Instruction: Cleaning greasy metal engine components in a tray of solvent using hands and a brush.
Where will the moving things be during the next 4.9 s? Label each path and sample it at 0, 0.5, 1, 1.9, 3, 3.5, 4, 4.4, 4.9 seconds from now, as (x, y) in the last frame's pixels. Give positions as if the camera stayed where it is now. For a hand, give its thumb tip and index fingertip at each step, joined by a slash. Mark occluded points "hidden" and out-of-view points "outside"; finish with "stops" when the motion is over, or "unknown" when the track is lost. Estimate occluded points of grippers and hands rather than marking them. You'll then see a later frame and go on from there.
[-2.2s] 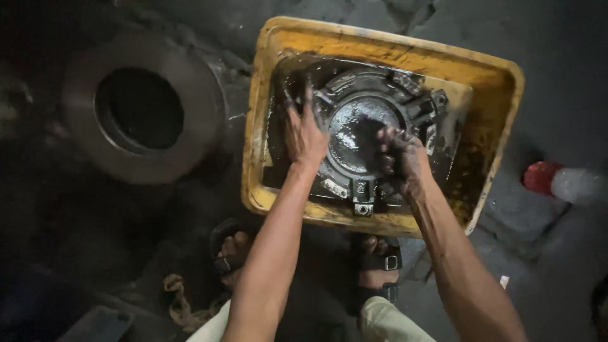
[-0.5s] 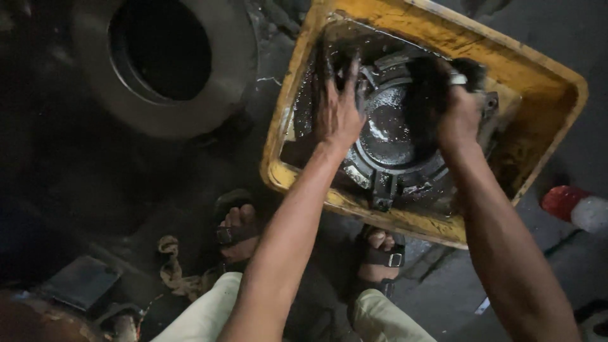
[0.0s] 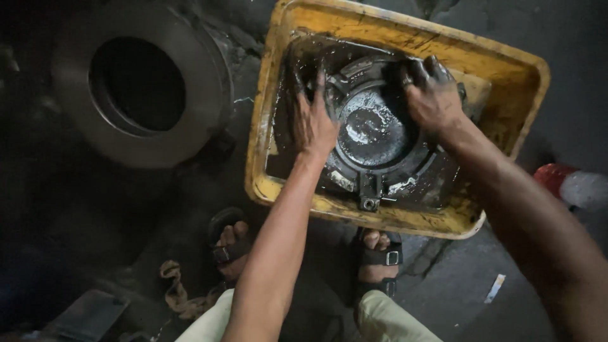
small black greasy scrubbing pad: (401, 81) (427, 99) (417, 104) (429, 95) (340, 98) (370, 78) (349, 89) (354, 84) (338, 101)
left hand: (334, 110)/(317, 73) (334, 104)/(319, 70) (336, 97)/(318, 69) (343, 96)/(323, 68) (337, 106)/(314, 66) (334, 98)/(314, 69) (317, 95)/(305, 72) stops
right hand: (413, 91)/(402, 75) (425, 119)/(424, 97) (417, 109)/(415, 94) (435, 105)/(437, 96) (348, 102)/(341, 79) (369, 85)/(369, 67) (345, 98)/(351, 81) (348, 92)/(355, 86) (336, 112)/(329, 89)

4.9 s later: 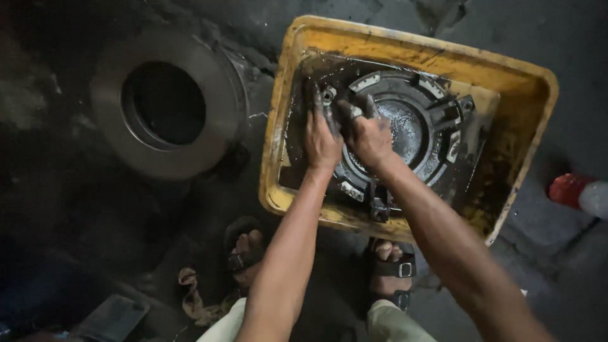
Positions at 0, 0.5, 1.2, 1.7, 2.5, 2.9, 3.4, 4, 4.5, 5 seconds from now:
small black greasy scrubbing pad: (348, 114) (341, 112) (379, 113) (358, 112) (349, 106) (418, 105) (418, 123) (350, 129) (355, 164) (353, 144)
left hand: (332, 110)/(317, 88) (332, 112)/(316, 89) (335, 111)/(319, 86) (331, 107)/(316, 85) (338, 114)/(317, 86) (377, 153)/(367, 125) (371, 209)/(351, 189) (288, 128)/(279, 110) (286, 148)/(287, 117) (292, 143)/(289, 114)
right hand: (346, 125)/(339, 103) (339, 117)/(345, 113) (369, 115)/(376, 109) (355, 130)/(338, 104) (347, 121)/(352, 122) (419, 98)/(415, 90) (419, 115)/(414, 109) (342, 133)/(341, 123) (351, 173)/(357, 160) (353, 158)/(351, 152)

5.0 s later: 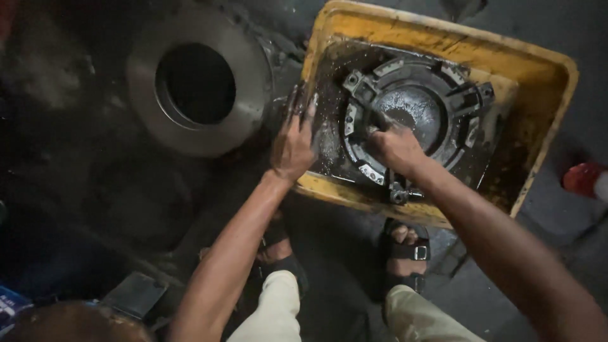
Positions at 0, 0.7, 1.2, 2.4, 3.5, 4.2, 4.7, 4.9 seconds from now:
small black greasy scrubbing pad: (372, 131) (363, 136) (388, 167) (348, 130) (357, 143) (418, 112) (384, 140) (410, 108)
left hand: (314, 128)/(312, 98) (308, 131)/(316, 99) (306, 133)/(311, 101) (315, 128)/(313, 96) (302, 130)/(310, 101) (308, 132)/(308, 103) (304, 133)/(309, 104) (298, 136)/(306, 102)
right hand: (372, 145)/(370, 139) (369, 145)/(368, 145) (396, 178)/(391, 168) (353, 145)/(351, 138) (367, 152)/(366, 151) (427, 127)/(418, 110) (397, 153)/(384, 139) (398, 104)/(397, 91)

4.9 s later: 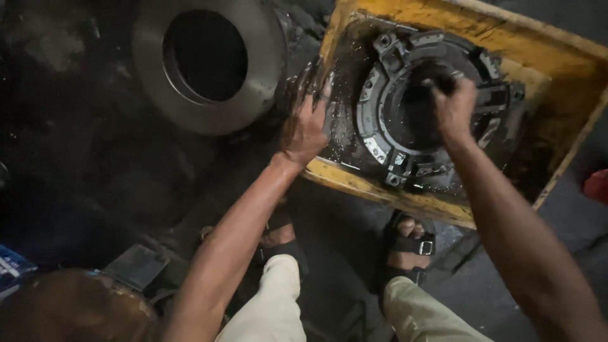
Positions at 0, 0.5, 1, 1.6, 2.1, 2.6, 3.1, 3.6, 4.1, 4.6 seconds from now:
small black greasy scrubbing pad: (433, 93) (444, 113) (419, 85) (401, 121) (418, 145) (396, 119) (387, 108) (395, 84) (453, 137) (578, 153)
left hand: (314, 114)/(327, 77) (319, 109)/(325, 76) (318, 110)/(324, 78) (324, 104)/(326, 73) (316, 115)/(324, 79) (313, 110)/(331, 75) (318, 106)/(336, 77) (313, 109)/(334, 78) (345, 138)/(375, 117) (438, 167)/(451, 136)
right hand: (421, 88)/(422, 74) (459, 131)/(450, 111) (422, 85)/(425, 69) (408, 129)/(396, 126) (418, 158)/(410, 146) (398, 132)/(394, 115) (390, 123)/(384, 106) (409, 86)/(403, 73) (460, 149)/(458, 137) (588, 164)/(595, 161)

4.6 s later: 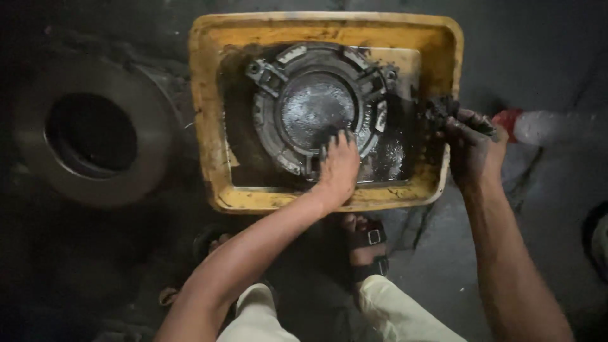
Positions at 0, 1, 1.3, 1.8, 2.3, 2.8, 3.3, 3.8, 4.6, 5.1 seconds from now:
round metal clutch pressure plate with three lugs: (319, 109) (317, 108) (307, 103) (292, 117) (261, 102) (285, 100) (304, 95) (304, 94) (303, 88) (304, 82)
small black greasy scrubbing pad: (441, 116) (438, 122) (421, 140) hidden hidden hidden (350, 64) (347, 50) (339, 140) (340, 130)
left hand: (349, 165)/(348, 134) (401, 75)/(414, 68) (399, 72)/(392, 70) (348, 77)/(356, 45) (287, 26)/(252, 11) (216, 93)/(225, 132) (284, 59)/(290, 50) (271, 48)/(281, 35) (267, 42)/(259, 41) (266, 46)/(271, 39)
right hand: (453, 122)/(455, 118) (451, 120)/(451, 112) (442, 128)/(437, 123) (336, 99)/(328, 96) (315, 93)/(309, 96) (332, 112)/(322, 111) (323, 56)/(332, 33) (326, 59)/(328, 33) (323, 136)/(322, 118) (325, 134)/(322, 113)

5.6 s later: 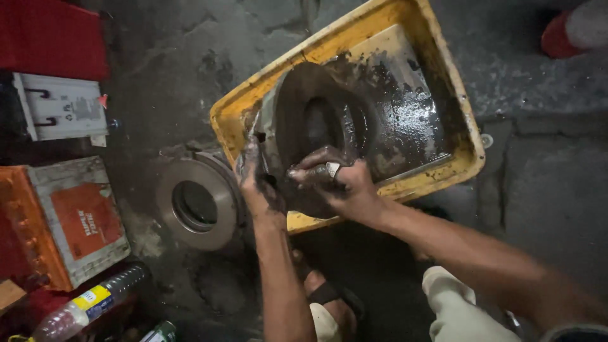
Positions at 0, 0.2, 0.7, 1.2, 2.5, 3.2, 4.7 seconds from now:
small black greasy scrubbing pad: (325, 182) (322, 143) (322, 152) (356, 104) (325, 94) (367, 120) (365, 200)
left hand: (250, 144)/(258, 131) (255, 145)/(266, 132) (257, 150)/(267, 135) (253, 150)/(261, 139) (259, 150)/(268, 134) (262, 149)/(264, 140) (254, 150)/(252, 148)
right hand: (312, 181)/(296, 171) (304, 144)/(290, 130) (303, 153)/(292, 137) (341, 101)/(343, 94) (307, 90)/(308, 79) (354, 125)/(355, 116) (352, 203)/(348, 193)

